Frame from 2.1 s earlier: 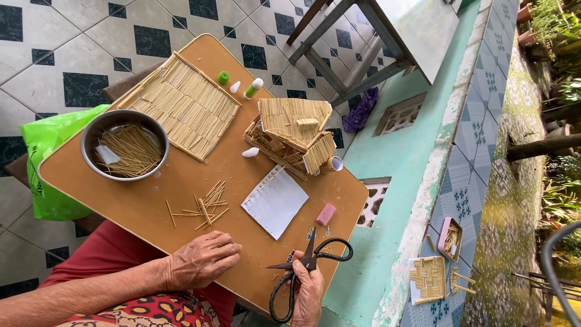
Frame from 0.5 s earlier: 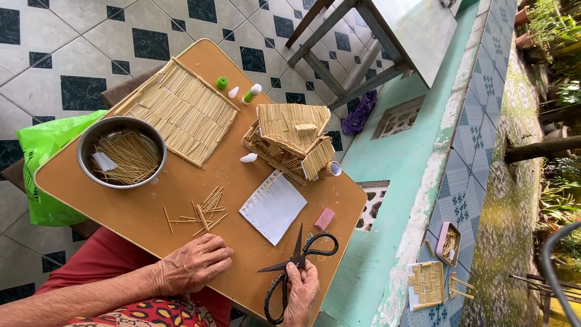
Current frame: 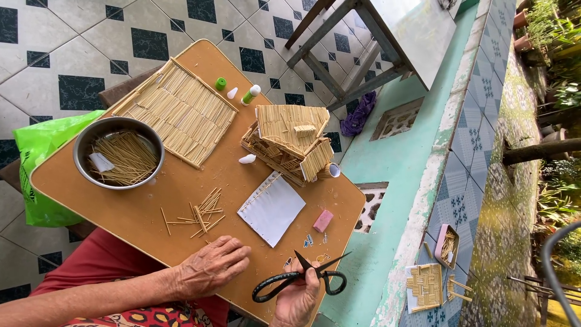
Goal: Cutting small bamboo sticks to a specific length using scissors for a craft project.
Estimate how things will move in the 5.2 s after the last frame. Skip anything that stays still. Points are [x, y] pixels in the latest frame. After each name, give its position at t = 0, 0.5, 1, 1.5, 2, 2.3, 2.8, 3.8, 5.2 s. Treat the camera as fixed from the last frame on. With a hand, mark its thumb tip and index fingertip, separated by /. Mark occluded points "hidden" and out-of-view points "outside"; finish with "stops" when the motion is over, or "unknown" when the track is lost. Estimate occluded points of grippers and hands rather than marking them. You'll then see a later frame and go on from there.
black scissors: [311, 272] [307, 271] [295, 270] [293, 269] [293, 268] [292, 260] [303, 246] [303, 246] [297, 256]
left hand: [235, 264]/[245, 261] [237, 268]/[254, 256] [239, 263]/[258, 251] stops
right hand: [310, 269]/[310, 271] [308, 264]/[314, 250] [291, 259]/[286, 254] [290, 259]/[284, 255] [289, 257]/[283, 254] [284, 252]/[278, 248] [293, 239]/[288, 237] [293, 239]/[289, 235] [290, 246]/[284, 246]

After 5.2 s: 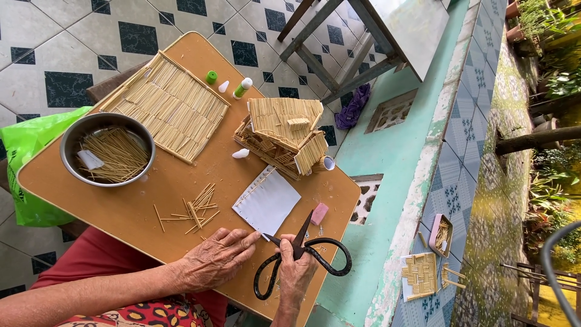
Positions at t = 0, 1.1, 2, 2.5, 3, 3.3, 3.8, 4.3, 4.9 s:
black scissors: [294, 249] [294, 242] [303, 273] [314, 254] [313, 248] [313, 242] [311, 242] stops
left hand: [238, 260]/[253, 245] [237, 259]/[254, 247] [218, 261]/[228, 255] [190, 238]/[196, 229] [179, 228]/[187, 222] [173, 220]/[182, 214] [170, 234]/[171, 218] [188, 212]/[201, 206] [202, 205]/[201, 207]
right hand: [287, 240]/[282, 240] [285, 237]/[277, 235] [301, 267]/[306, 266] [315, 249]/[317, 255] [316, 261]/[320, 258] [322, 254]/[319, 250] [315, 247]/[315, 249] [313, 245]/[313, 245] [314, 243]/[314, 244]

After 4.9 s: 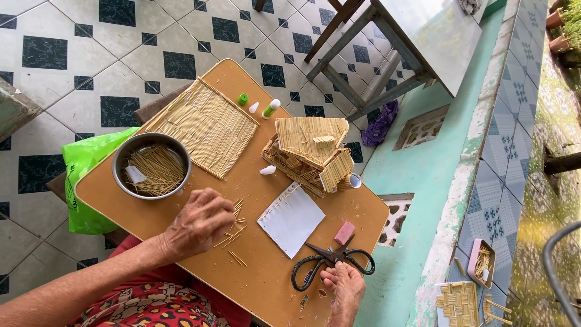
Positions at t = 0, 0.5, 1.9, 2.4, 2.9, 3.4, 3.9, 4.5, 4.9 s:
bamboo model house roof with chimney: [310, 139] [310, 139] [310, 139] [310, 139] [312, 141] [316, 145] [316, 144] [318, 143] [323, 141]
left hand: [231, 218]/[230, 220] [251, 176]/[255, 172] [206, 226]/[215, 223] [219, 222]/[229, 221] [339, 137]/[342, 130] [344, 117]/[335, 116] [343, 119]/[336, 120] [342, 118]/[340, 119] [347, 115]/[344, 117]
right hand: [339, 263]/[339, 264] [338, 265]/[336, 265] [245, 267]/[254, 260] [263, 248]/[262, 243] [364, 165]/[366, 157] [345, 166]/[350, 150] [341, 154]/[345, 147] [344, 140]/[349, 145] [344, 140]/[344, 148]

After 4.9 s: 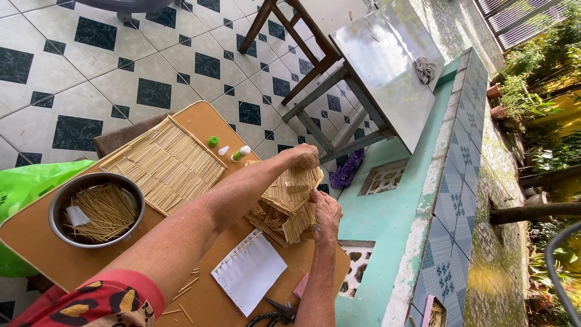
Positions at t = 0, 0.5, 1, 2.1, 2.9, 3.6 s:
bamboo model house roof with chimney: [290, 186] [291, 198] [288, 200] [287, 205] stops
left hand: [315, 163]/[313, 164] [321, 181]/[320, 176] [309, 180]/[308, 178] [305, 185]/[305, 184] stops
right hand: [311, 188]/[310, 194] [315, 207]/[311, 214] [308, 206]/[308, 214] [308, 211]/[305, 220] stops

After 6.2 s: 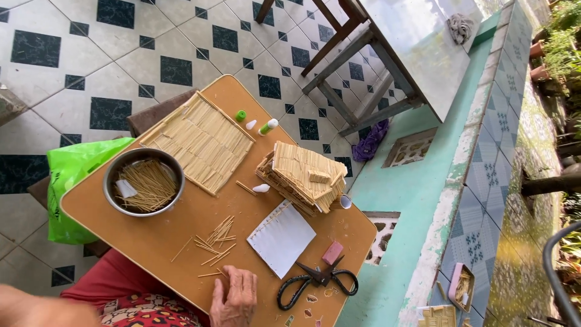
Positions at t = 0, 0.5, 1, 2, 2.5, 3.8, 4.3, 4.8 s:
tiny cut bamboo piece: hidden hidden hidden hidden hidden [229, 249] [231, 260] [256, 262]
left hand: outside/[230, 317] [201, 263]/[218, 242] [195, 262]/[197, 244] [198, 252]/[195, 245] [200, 242]/[208, 234] [227, 258]/[229, 254] [229, 264]/[227, 268] [215, 240]/[210, 241]
right hand: [219, 281]/[225, 271] [220, 255]/[223, 251] [213, 272]/[219, 270] [217, 251]/[225, 234] [213, 233]/[224, 234] [232, 248]/[230, 249] [238, 255]/[235, 253] [258, 266]/[256, 265]

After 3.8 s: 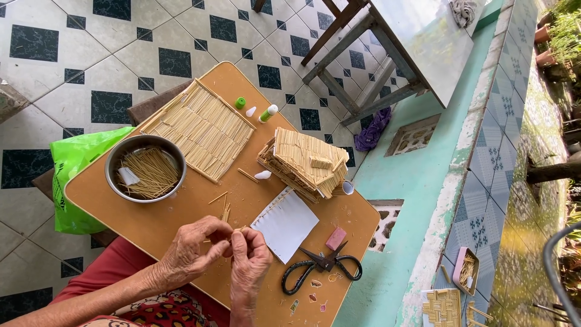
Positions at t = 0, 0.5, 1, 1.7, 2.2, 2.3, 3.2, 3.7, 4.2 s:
tiny cut bamboo piece: [232, 233] [235, 244] [260, 246] [257, 266] [255, 268] [254, 267] [260, 231] stops
left hand: [230, 241]/[232, 237] [232, 247]/[231, 252] [218, 224]/[213, 225] [236, 254]/[239, 250] [252, 265]/[247, 268] [253, 264]/[247, 267] [242, 249]/[252, 211] stops
right hand: [235, 233]/[234, 234] [241, 239]/[239, 238] [261, 251]/[260, 249] [259, 268]/[260, 267] [254, 268]/[255, 266] [254, 268]/[255, 266] [266, 231]/[266, 231] stops

